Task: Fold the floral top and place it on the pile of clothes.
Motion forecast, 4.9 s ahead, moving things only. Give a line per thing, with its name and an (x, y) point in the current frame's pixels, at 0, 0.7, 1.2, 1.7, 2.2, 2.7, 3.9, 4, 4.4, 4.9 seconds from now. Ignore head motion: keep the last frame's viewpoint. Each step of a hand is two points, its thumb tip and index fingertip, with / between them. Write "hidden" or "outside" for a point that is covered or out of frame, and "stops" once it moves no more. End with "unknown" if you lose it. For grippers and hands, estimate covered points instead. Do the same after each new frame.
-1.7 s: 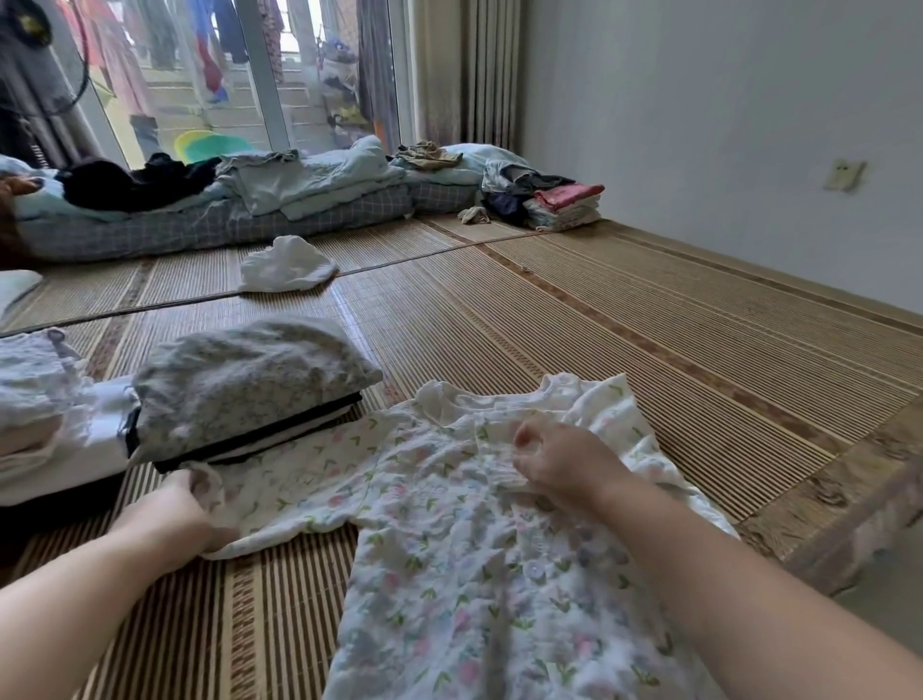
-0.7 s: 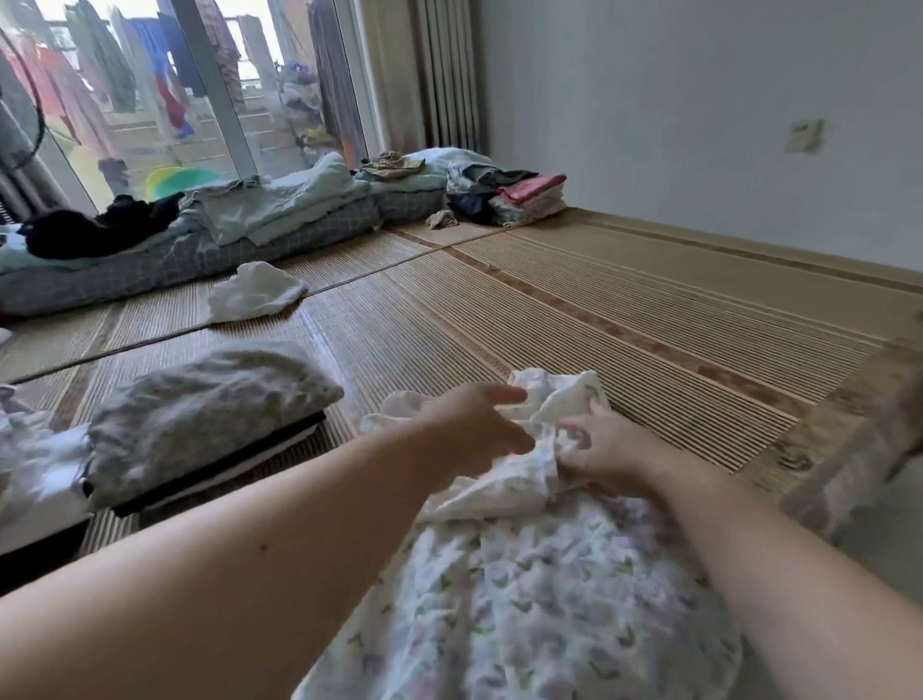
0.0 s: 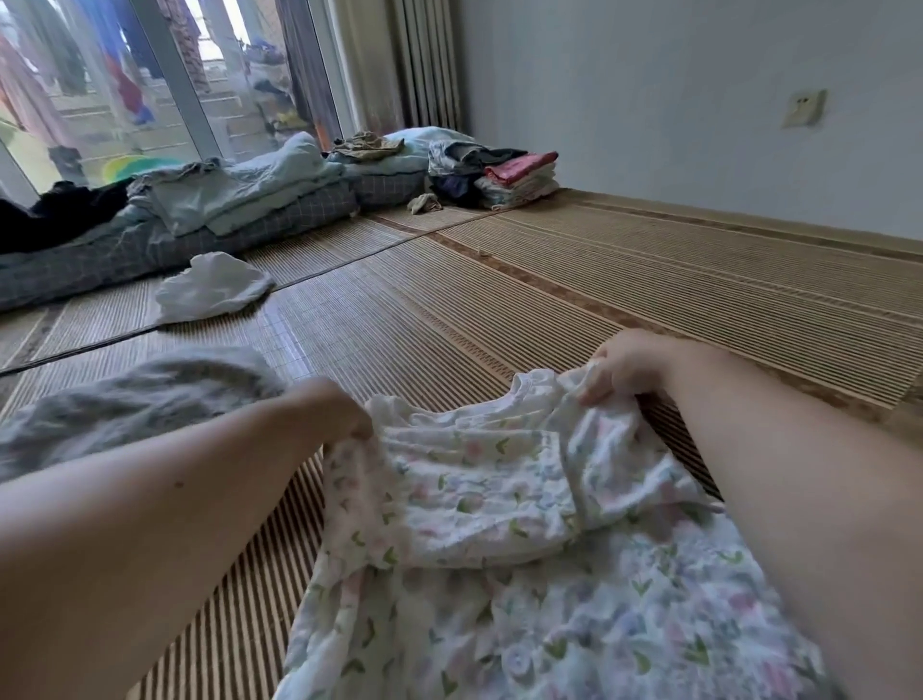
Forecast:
white floral top with pink tulips: (519, 556) (512, 552) (473, 556) (487, 574) (491, 552) (415, 611) (366, 676) (269, 610) (36, 382) (136, 413)
left hand: (370, 432)/(346, 428) (304, 575)/(309, 550) (341, 693)/(384, 626) (396, 697)/(444, 606) (363, 667)/(372, 662) (295, 476)/(297, 472) outside/(262, 536) (141, 689)/(163, 496) outside (66, 436)/(77, 438)
right hand: (577, 405)/(580, 399) (701, 486)/(659, 448) (554, 536)/(588, 466) (504, 520)/(481, 483) (575, 699)/(572, 694) (504, 502)/(477, 461) (435, 670)/(386, 496) (363, 595)/(300, 477) (144, 351)/(117, 283) (175, 360)/(179, 336)

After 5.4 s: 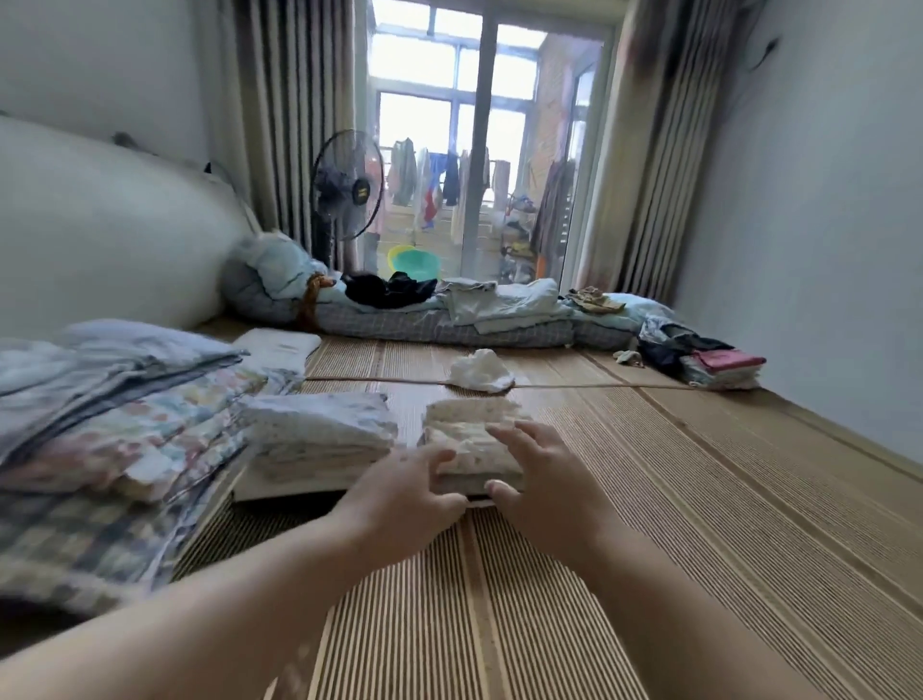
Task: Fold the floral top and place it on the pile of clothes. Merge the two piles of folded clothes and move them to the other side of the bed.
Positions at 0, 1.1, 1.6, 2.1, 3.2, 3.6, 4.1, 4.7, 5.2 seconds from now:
white floral top with pink tulips: (473, 433) (473, 433) (473, 433) (488, 424) (529, 427) (741, 386) outside outside outside
grey and black folded clothes pile: (473, 486) (473, 486) (473, 486) (510, 465) (546, 476) (766, 437) outside outside outside
left hand: (466, 492)/(464, 446) (456, 475)/(446, 454) (527, 352)/(500, 356) (467, 395)/(434, 407) (502, 410)/(515, 439) (668, 367)/(713, 408) outside outside (842, 406)/(796, 382)
right hand: (485, 482)/(487, 418) (479, 481)/(473, 468) (550, 324)/(544, 330) (516, 385)/(530, 404) (555, 415)/(547, 442) (769, 369)/(755, 417) outside outside (852, 412)/(821, 389)

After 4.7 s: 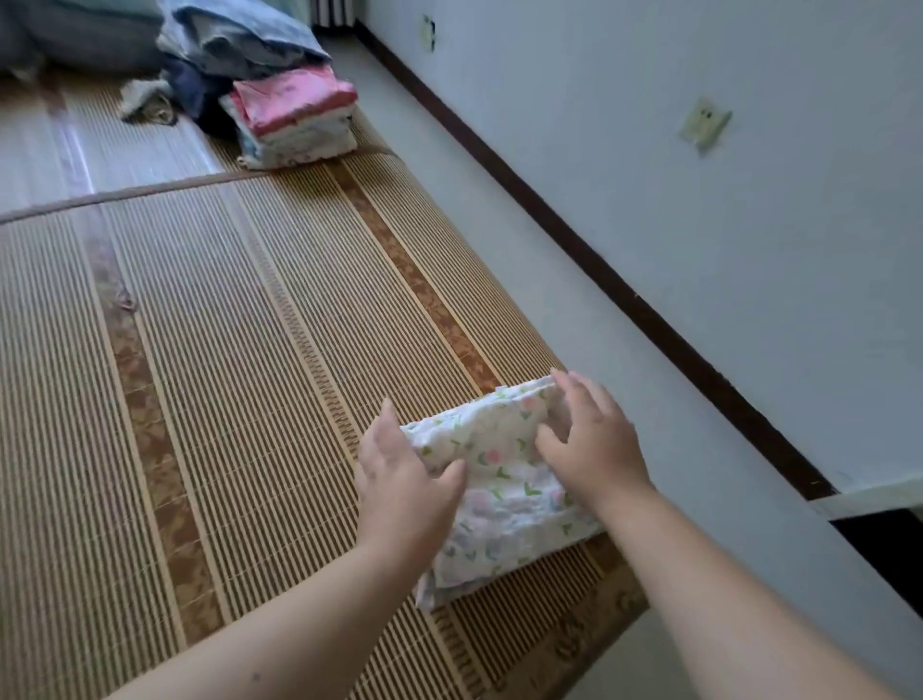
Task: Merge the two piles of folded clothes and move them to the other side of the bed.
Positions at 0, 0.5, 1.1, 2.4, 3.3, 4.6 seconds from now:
grey and black folded clothes pile: (498, 577) (378, 477) stops
white and lilac folded clothes pile: hidden hidden hidden hidden outside (251, 643)
left hand: (459, 454)/(383, 392) outside unknown
right hand: (537, 427)/(552, 369) outside unknown

